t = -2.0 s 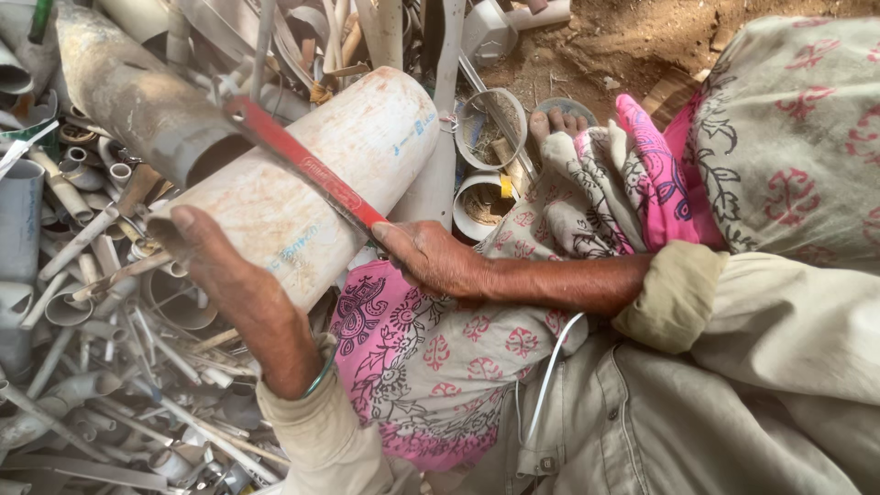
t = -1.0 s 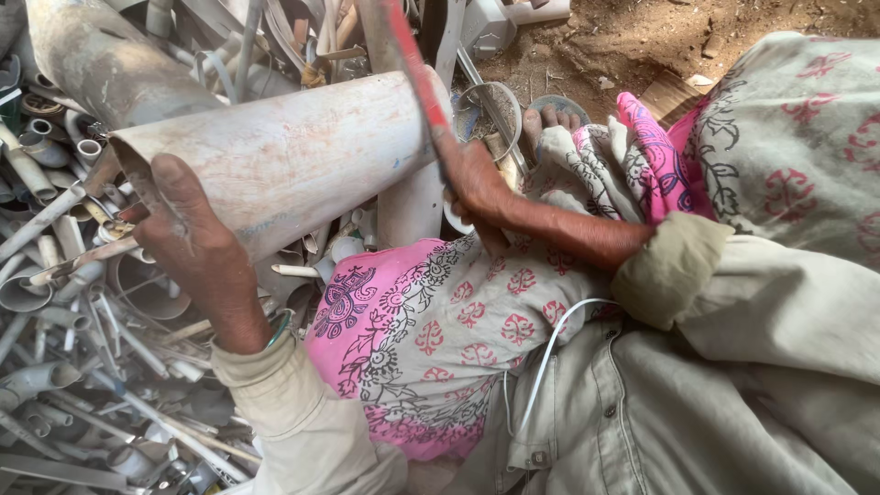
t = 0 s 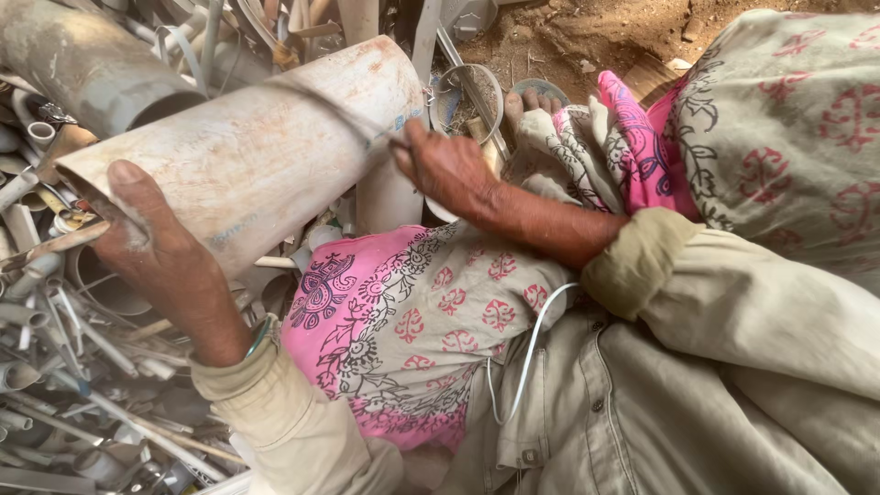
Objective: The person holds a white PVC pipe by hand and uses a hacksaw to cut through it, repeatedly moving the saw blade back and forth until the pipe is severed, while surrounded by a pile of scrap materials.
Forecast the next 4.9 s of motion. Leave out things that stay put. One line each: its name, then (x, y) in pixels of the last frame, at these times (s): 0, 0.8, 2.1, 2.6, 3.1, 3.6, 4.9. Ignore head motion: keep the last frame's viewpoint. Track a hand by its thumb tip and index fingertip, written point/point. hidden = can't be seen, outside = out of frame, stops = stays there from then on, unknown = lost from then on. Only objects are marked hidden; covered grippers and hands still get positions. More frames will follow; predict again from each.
wide white PVC pipe: (250, 158) (265, 167) (271, 159) (267, 156) stops
red hacksaw blade with blue grip: (351, 114) (396, 61) (417, 55) (439, 92) (452, 100) (435, 106) (453, 108)
left hand: (122, 179)/(144, 160) (145, 197)/(184, 192) (174, 176)/(208, 182) (162, 175)/(198, 179) (170, 174)/(207, 179) (177, 169)/(212, 180) (169, 166)/(213, 185)
right hand: (400, 149)/(418, 144) (443, 135)/(445, 124) (442, 118)/(460, 104) (463, 150)/(480, 158) (480, 165)/(498, 158) (486, 170)/(500, 166) (485, 171)/(502, 167)

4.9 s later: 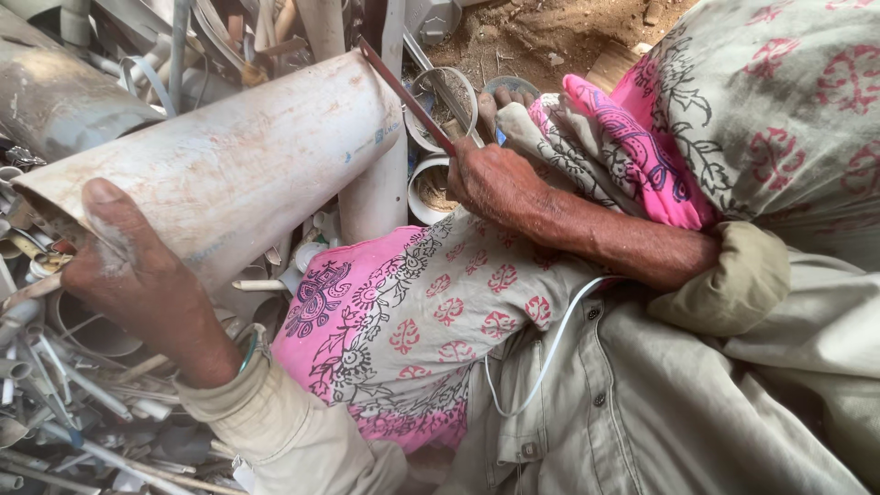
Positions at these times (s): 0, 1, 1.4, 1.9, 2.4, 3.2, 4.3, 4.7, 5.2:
wide white PVC pipe: (220, 168) (210, 159) (213, 171) (206, 177) (182, 184) (195, 193) (200, 197) (194, 193) (189, 181)
red hacksaw blade with blue grip: (413, 104) (402, 105) (396, 114) (282, 162) (248, 151) (326, 86) (324, 105) (358, 61) (367, 63)
left hand: (102, 196)/(158, 210) (86, 198)/(154, 231) (74, 191)/(150, 226) (65, 223)/(107, 226) (58, 235)/(118, 223) (54, 262)/(69, 265) (58, 241)/(62, 232) (51, 220)/(73, 223) (33, 215)/(62, 222)
right hand: (452, 167)/(469, 162) (448, 167)/(464, 160) (438, 179)/(454, 173) (362, 215)/(378, 204) (344, 188)/(348, 170) (374, 134)/(386, 132) (385, 169)/(389, 150) (396, 135)/(407, 136) (398, 142)/(408, 139)

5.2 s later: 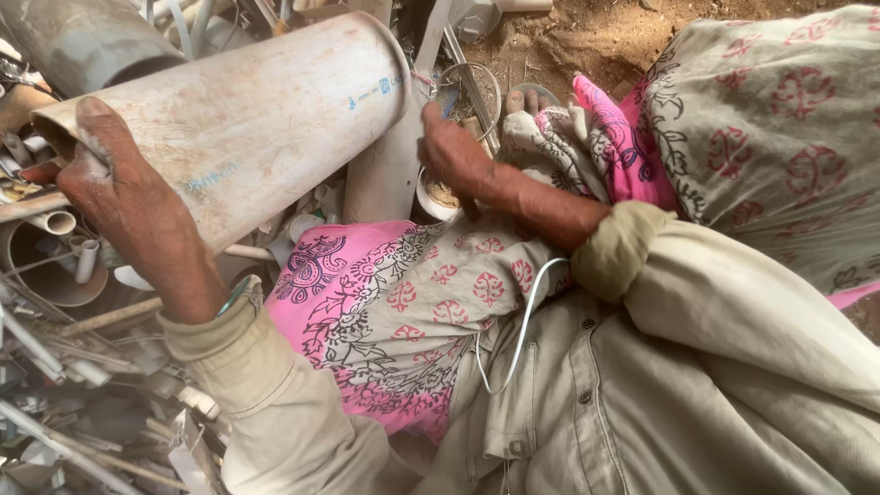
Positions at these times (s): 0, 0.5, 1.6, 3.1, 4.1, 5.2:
wide white PVC pipe: (234, 127) (246, 127) (241, 140) (261, 129) (266, 132) (270, 131)
red hacksaw blade with blue grip: (410, 66) (394, 74) (242, 131) (258, 116) (308, 80) (237, 127)
left hand: (91, 117)/(103, 139) (110, 135)/(125, 145) (87, 145)/(67, 129) (137, 162)/(107, 135) (186, 175)/(115, 136) (213, 218)/(123, 179)
right hand: (423, 142)/(432, 142) (405, 132)/(431, 123) (365, 202)/(347, 146) (348, 161)/(382, 209) (361, 161)/(372, 172) (321, 217)/(337, 221)

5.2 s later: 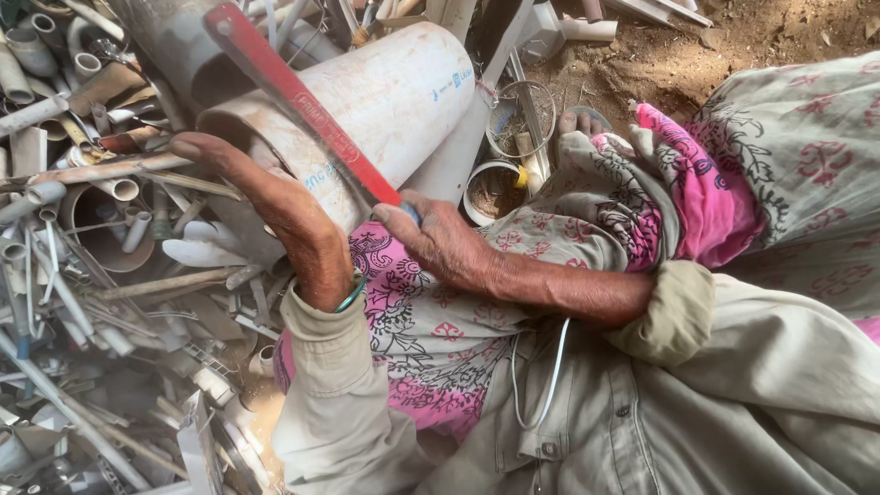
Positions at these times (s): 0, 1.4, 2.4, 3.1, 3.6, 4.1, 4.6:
wide white PVC pipe: (351, 124) (354, 119) (355, 114) (342, 117) (354, 114) (359, 118) (367, 100)
red hacksaw blade with blue grip: (314, 117) (333, 110) (322, 100) (322, 130) (455, 80) (482, 68) (388, 71)
left hand: (287, 199)/(211, 152) (285, 164)/(218, 127) (239, 108)/(208, 96) (217, 113)/(181, 113) (245, 114)/(197, 87) (265, 114)/(215, 78) (269, 113)/(234, 65)
right hand: (381, 212)/(388, 218) (400, 207)/(401, 208) (396, 189)/(399, 197) (395, 196)/(402, 213) (452, 132)/(460, 166) (465, 112)/(467, 149) (410, 167)/(410, 178)

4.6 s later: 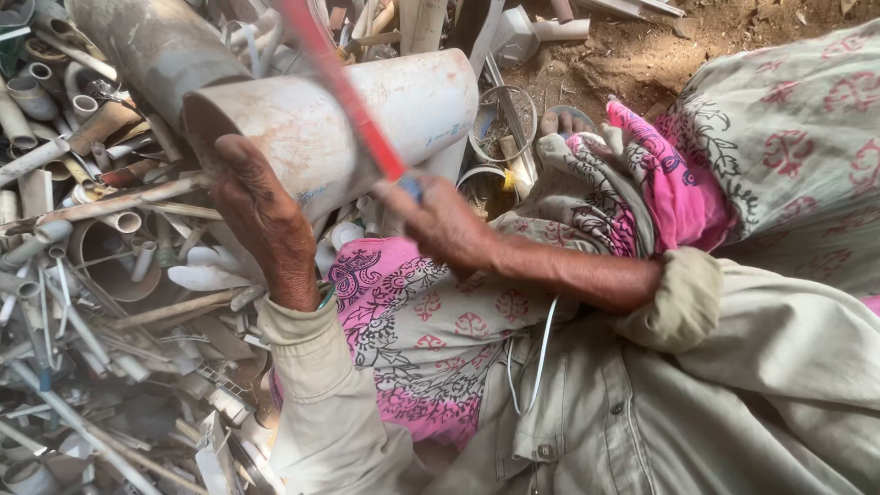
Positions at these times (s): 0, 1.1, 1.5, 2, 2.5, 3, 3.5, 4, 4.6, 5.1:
wide white PVC pipe: (333, 131) (329, 136) (328, 136) (334, 141) (328, 141) (327, 144) (338, 139) (289, 133) (301, 134) (332, 147)
red hacksaw blade with blue grip: (352, 99) (366, 100) (357, 101) (386, 100) (348, 110) (324, 122) (353, 101) (398, 69) (387, 95) (349, 113)
left hand: (233, 156)/(202, 110) (235, 174)/(268, 208) (226, 169)/(258, 160) (245, 187)/(248, 164) (231, 193)/(239, 159) (233, 190)/(260, 172) (241, 183)/(268, 148) (194, 138)/(215, 139) (221, 124)/(202, 122) (283, 187)/(261, 167)
right hand: (383, 190)/(386, 199) (387, 171)/(397, 197) (373, 175)/(386, 206) (403, 168)/(415, 188) (362, 180)/(374, 200) (344, 184)/(371, 211) (371, 155)/(384, 182) (410, 117)/(436, 107) (417, 157)/(437, 152) (376, 171)/(384, 112)

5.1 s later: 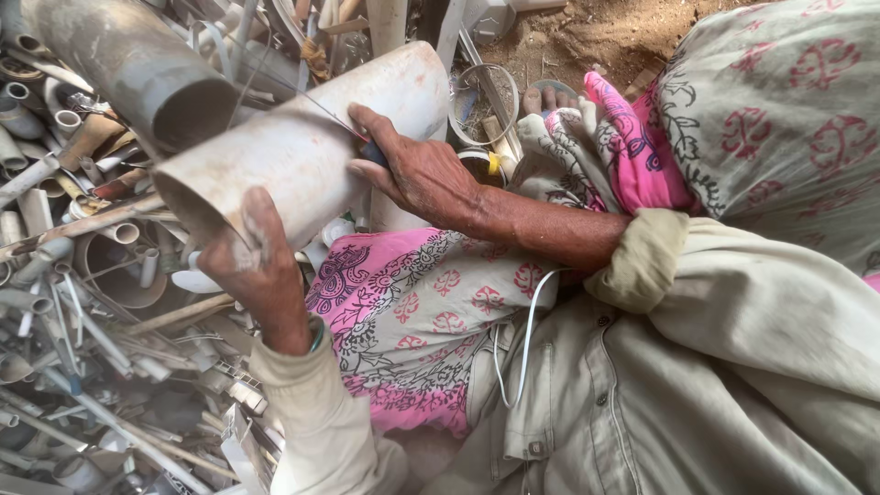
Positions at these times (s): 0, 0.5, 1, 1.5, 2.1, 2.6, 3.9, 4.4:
wide white PVC pipe: (305, 148) (291, 167) (316, 167) (317, 168) (308, 165) (280, 178) (272, 167) (280, 176)
red hacksaw blade with blue grip: (323, 110) (291, 157) (278, 141) (401, 80) (309, 138) (385, 93) (334, 98) (404, 87)
left hand: (257, 195)/(235, 175) (159, 203)/(187, 206) (175, 211)/(227, 199) (192, 210)/(229, 201) (207, 176)/(214, 175) (140, 191)/(141, 208) (133, 192)/(117, 235) (134, 193)/(125, 208)
right hand: (356, 168)/(360, 106) (379, 191)/(403, 172) (374, 206)/(388, 176) (412, 133)/(437, 130) (379, 190)/(404, 174) (396, 139)/(419, 128) (405, 162)/(430, 145) (418, 137)/(443, 137)

